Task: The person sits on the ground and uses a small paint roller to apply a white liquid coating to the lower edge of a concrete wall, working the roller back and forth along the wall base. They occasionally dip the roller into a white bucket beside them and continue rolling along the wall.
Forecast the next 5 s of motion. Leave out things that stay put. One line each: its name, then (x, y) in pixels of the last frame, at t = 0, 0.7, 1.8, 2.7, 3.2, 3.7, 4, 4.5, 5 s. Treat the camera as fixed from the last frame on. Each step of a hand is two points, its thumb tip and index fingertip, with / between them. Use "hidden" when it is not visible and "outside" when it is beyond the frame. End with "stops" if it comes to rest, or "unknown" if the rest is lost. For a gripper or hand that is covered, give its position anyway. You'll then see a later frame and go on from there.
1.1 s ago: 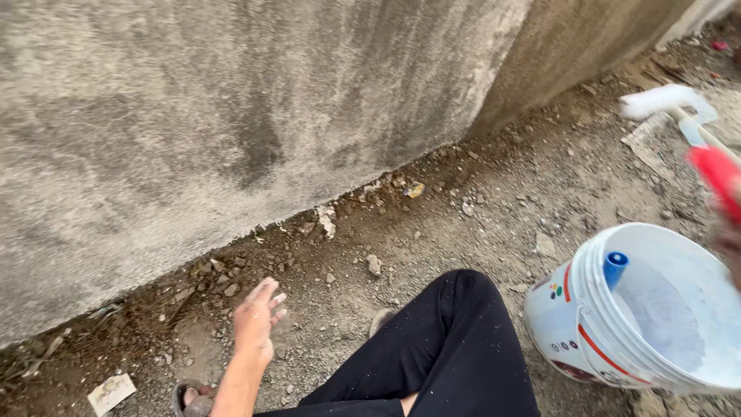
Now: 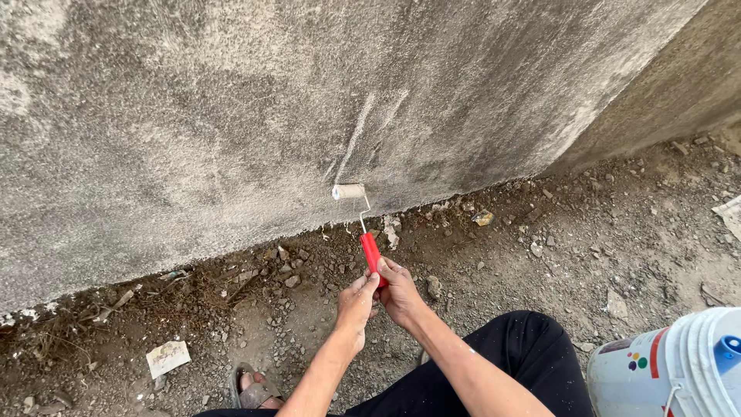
small paint roller with red handle: (365, 227) (367, 194) (370, 226) (357, 230) (385, 168) (358, 227) (386, 176) (368, 227) (392, 185)
left hand: (376, 275)/(377, 268) (371, 264)/(373, 256) (390, 270)/(392, 274) (375, 266)/(381, 268) (389, 254)/(386, 232) (375, 267)/(381, 272) (394, 258)/(387, 235) (397, 274)/(398, 271) (409, 275)/(402, 253)
right hand: (381, 255)/(371, 258) (374, 232)/(364, 230) (385, 251)/(376, 256) (370, 254)/(363, 264) (396, 207)/(387, 199) (371, 253)/(365, 260) (398, 214)/(388, 212) (384, 251)/(379, 262) (404, 219)/(392, 221)

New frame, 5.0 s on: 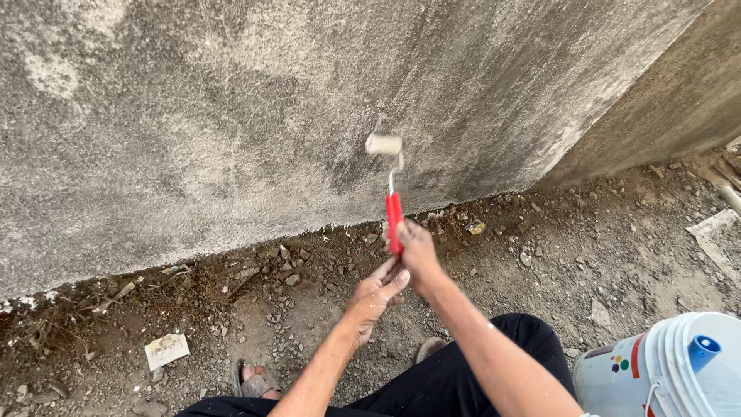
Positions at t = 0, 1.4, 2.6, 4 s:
small paint roller with red handle: (391, 191) (465, 166) (488, 156) (409, 231)
left hand: (406, 276)/(399, 257) (410, 284)/(400, 270) stops
right hand: (401, 224)/(390, 226) (473, 204)/(464, 198) (491, 190)/(478, 190) (436, 236)/(424, 248)

